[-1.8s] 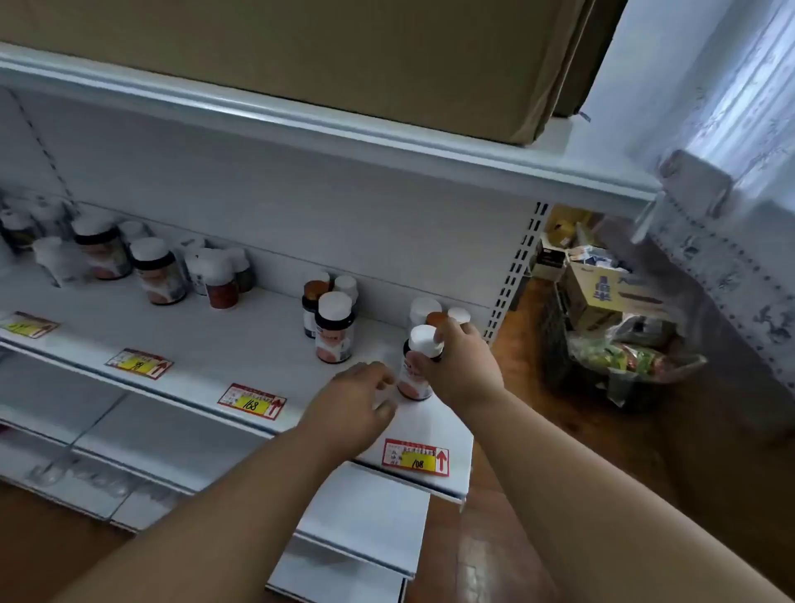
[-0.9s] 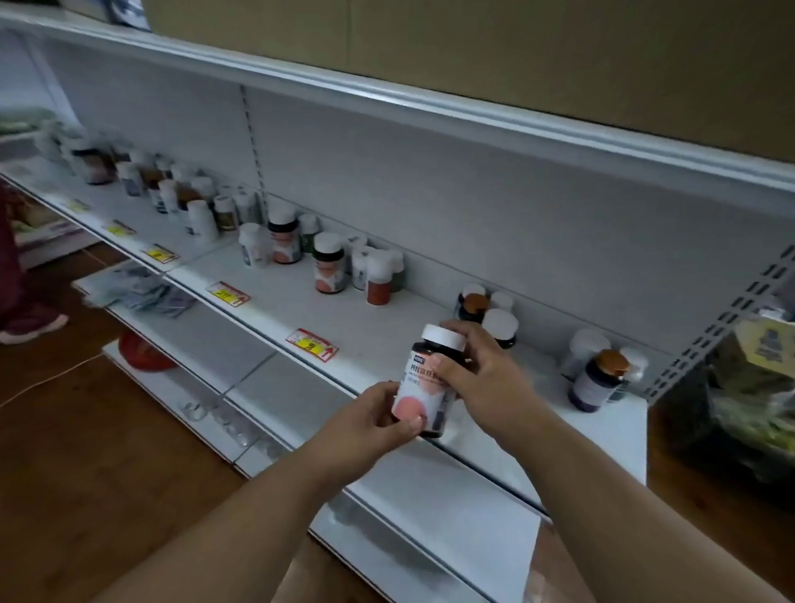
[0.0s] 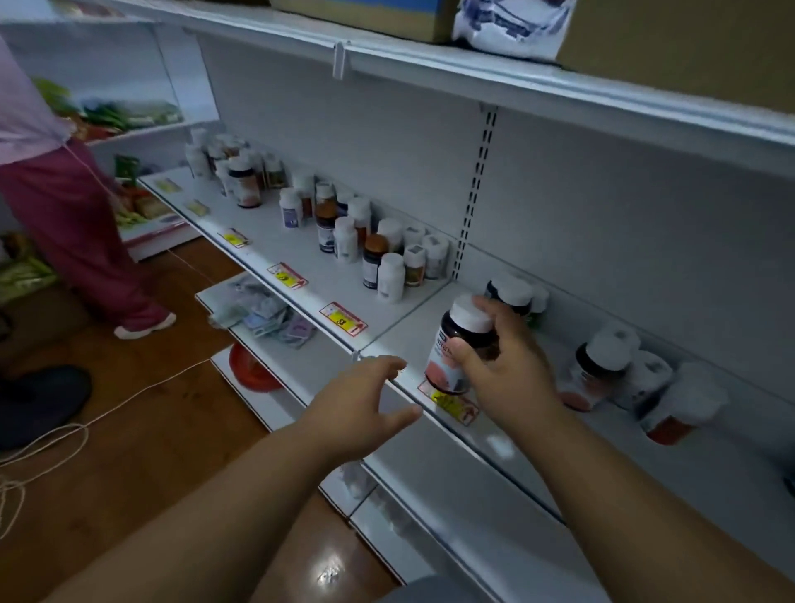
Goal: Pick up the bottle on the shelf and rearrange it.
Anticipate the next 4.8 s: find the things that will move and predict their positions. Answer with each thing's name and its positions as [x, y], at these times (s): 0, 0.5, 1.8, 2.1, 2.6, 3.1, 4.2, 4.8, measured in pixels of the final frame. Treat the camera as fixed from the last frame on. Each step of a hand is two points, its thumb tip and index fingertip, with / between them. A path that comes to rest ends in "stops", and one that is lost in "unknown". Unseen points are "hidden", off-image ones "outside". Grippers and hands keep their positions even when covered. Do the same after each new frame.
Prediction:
dark bottle with pink label and white cap: [460, 347] [449, 330] [443, 335] stops
purple bottle with orange cap: outside outside outside outside outside outside [609, 450] [609, 444]
left hand: [423, 407]/[406, 359] [422, 373]/[416, 346] outside outside outside outside [593, 505]/[569, 434] [596, 504]/[567, 462]
right hand: [452, 342]/[469, 300] [432, 344]/[455, 315] outside outside outside outside [608, 456]/[619, 418] [605, 458]/[633, 418]

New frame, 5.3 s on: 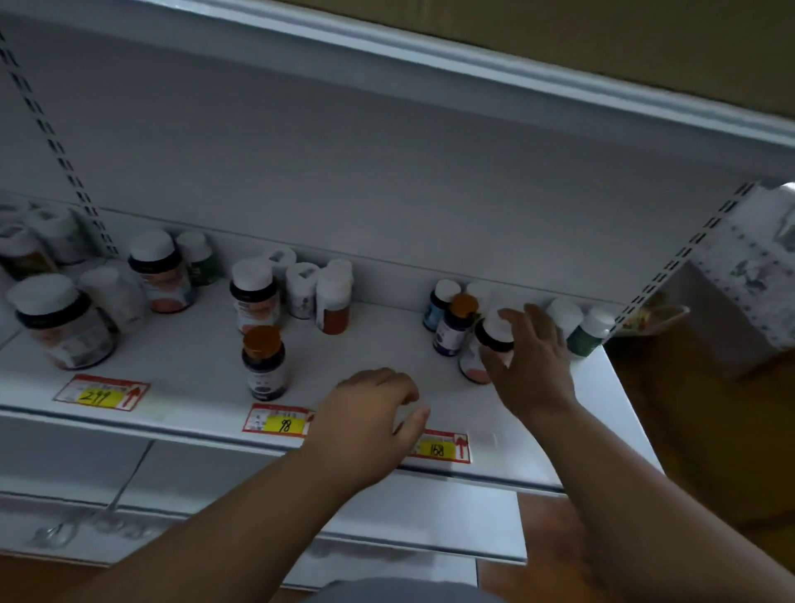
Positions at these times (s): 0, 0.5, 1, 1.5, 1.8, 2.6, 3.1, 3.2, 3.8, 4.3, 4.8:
dark bottle with pink label and white cap: [488, 347] [484, 365] [292, 366] [124, 326] [122, 333] [116, 329] stops
purple bottle with orange cap: [455, 324] [455, 324] [455, 324] [455, 324] [455, 324] [455, 324] [455, 324] [455, 324] [427, 345] [329, 365] [303, 370]
left hand: [424, 408]/[414, 400] [522, 403]/[500, 376] [305, 410]/[294, 369] [42, 341]/[14, 316] [71, 332]/[54, 292] [9, 372]/outside [295, 371]/[292, 338] [333, 376]/[327, 346] [408, 365]/[394, 326] [276, 369]/[277, 322] [262, 372]/[277, 341]
right hand: [485, 350]/[500, 317] [512, 329]/[508, 322] [270, 364]/[285, 307] [86, 327]/[116, 285] [91, 339]/[118, 295] [89, 329]/[119, 276] [390, 339]/[407, 313] [433, 332]/[451, 303] [445, 316]/[448, 312] [319, 357]/[328, 333] [290, 366]/[300, 333]

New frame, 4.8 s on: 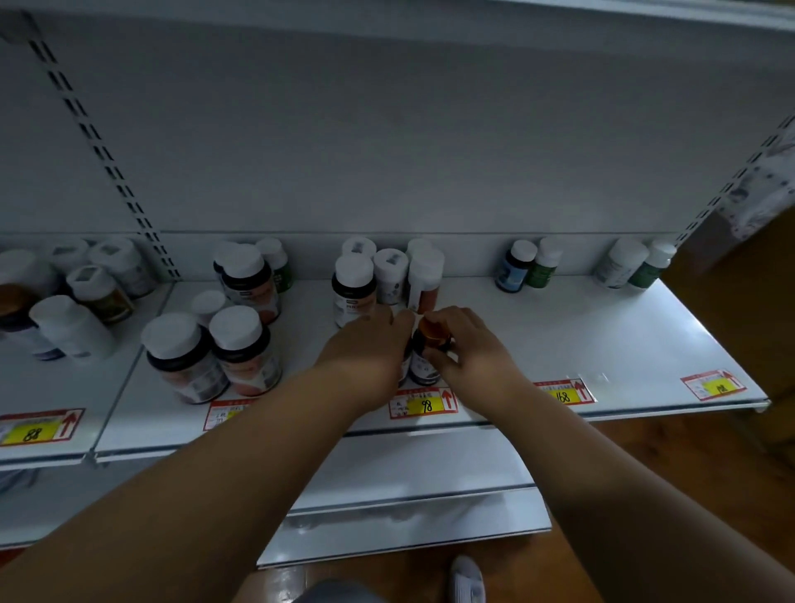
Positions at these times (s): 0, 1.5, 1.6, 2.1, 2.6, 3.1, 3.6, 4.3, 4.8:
green-label bottle with white cap: [543, 264] [618, 313] [636, 322] [548, 347] [530, 349] stops
green-label bottle with white cap: [651, 265] [651, 265] [651, 265] [651, 265] [651, 265] [651, 265] [657, 272] [608, 330] [559, 349]
left hand: [396, 362]/[403, 330] [632, 342]/[610, 314] [653, 352]/[628, 325] [556, 389]/[511, 353] [548, 385]/[503, 354] [681, 315]/[654, 273] [689, 296]/[665, 271] [605, 338]/[599, 296] [527, 368]/[536, 329]
right hand: [427, 351]/[427, 318] [637, 287]/[633, 275] [651, 300]/[651, 286] [558, 348]/[549, 311] [533, 355]/[528, 312] [668, 292]/[671, 269] [672, 270]/[678, 256] [620, 326]/[613, 298] [566, 349]/[557, 315]

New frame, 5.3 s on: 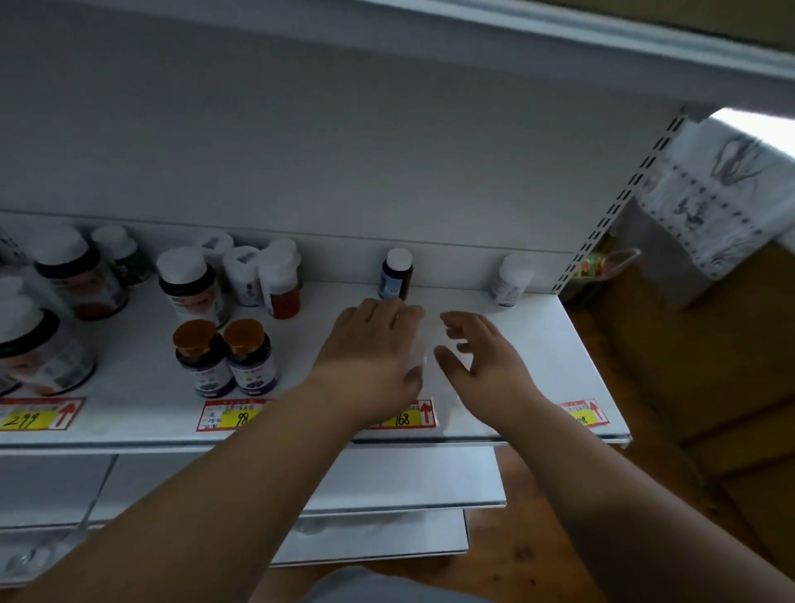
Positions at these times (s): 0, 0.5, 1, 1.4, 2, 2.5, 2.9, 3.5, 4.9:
white bottle: [511, 280] [509, 282] [528, 345] [537, 373] [546, 368] [534, 374] stops
dark bottle with blue label: [395, 275] [395, 275] [395, 275] [395, 275] [395, 275] [397, 278] [383, 281] [223, 355] outside
left hand: [420, 363]/[417, 303] [538, 335]/[531, 310] [538, 373]/[518, 344] [550, 417]/[509, 371] [566, 416]/[512, 357] [435, 310]/[413, 276] [377, 297]/[362, 257] [256, 410]/[202, 360] outside
right hand: [436, 349]/[442, 314] [514, 292]/[513, 267] [547, 338]/[539, 313] [542, 383]/[540, 350] [545, 370]/[547, 325] [411, 274]/[403, 247] [402, 260]/[405, 252] [199, 344]/[199, 309] outside

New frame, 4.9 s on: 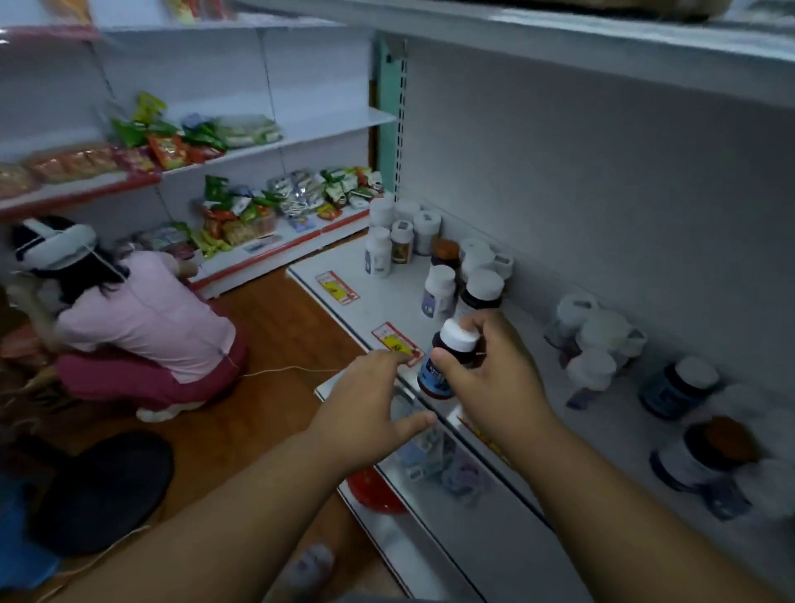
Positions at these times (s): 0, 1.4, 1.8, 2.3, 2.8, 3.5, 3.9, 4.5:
dark bottle with blue label: [447, 359] [406, 302] stops
left hand: [438, 415]/[414, 350] [405, 379]/[421, 353] outside outside unknown
right hand: [434, 352]/[459, 333] [451, 342]/[476, 319] outside unknown

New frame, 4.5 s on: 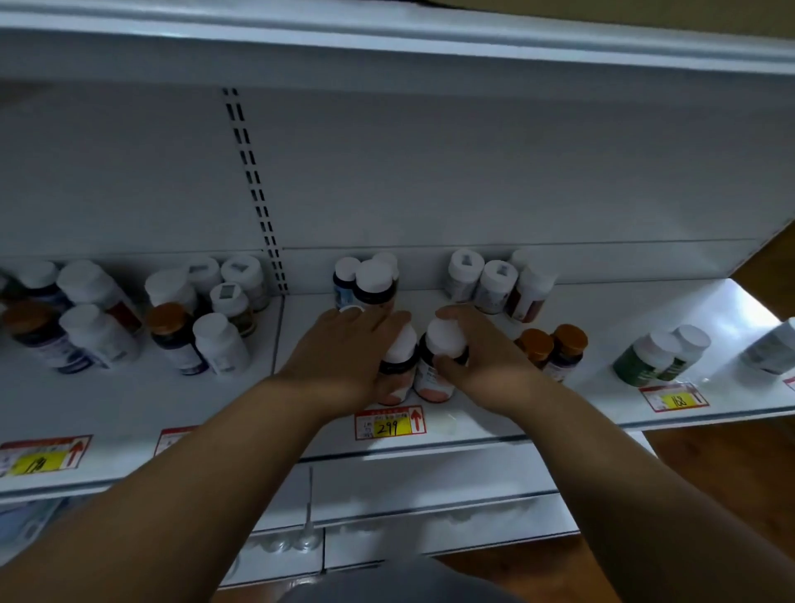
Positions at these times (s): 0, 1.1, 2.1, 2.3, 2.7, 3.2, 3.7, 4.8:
white bottle with red label: [530, 293] [529, 294] [436, 288] [353, 324] [135, 402] [31, 390] [41, 388] hidden
left hand: [409, 373]/[402, 311] [425, 365]/[403, 299] [483, 320]/[464, 294] [374, 366]/[360, 330] [114, 454]/[115, 409] [1, 451]/outside outside [427, 390]/[410, 353]
right hand: [434, 355]/[437, 310] [535, 280]/[534, 263] [474, 239]/[457, 230] [357, 288]/[345, 260] [37, 387]/[82, 346] outside outside [466, 335]/[476, 309]

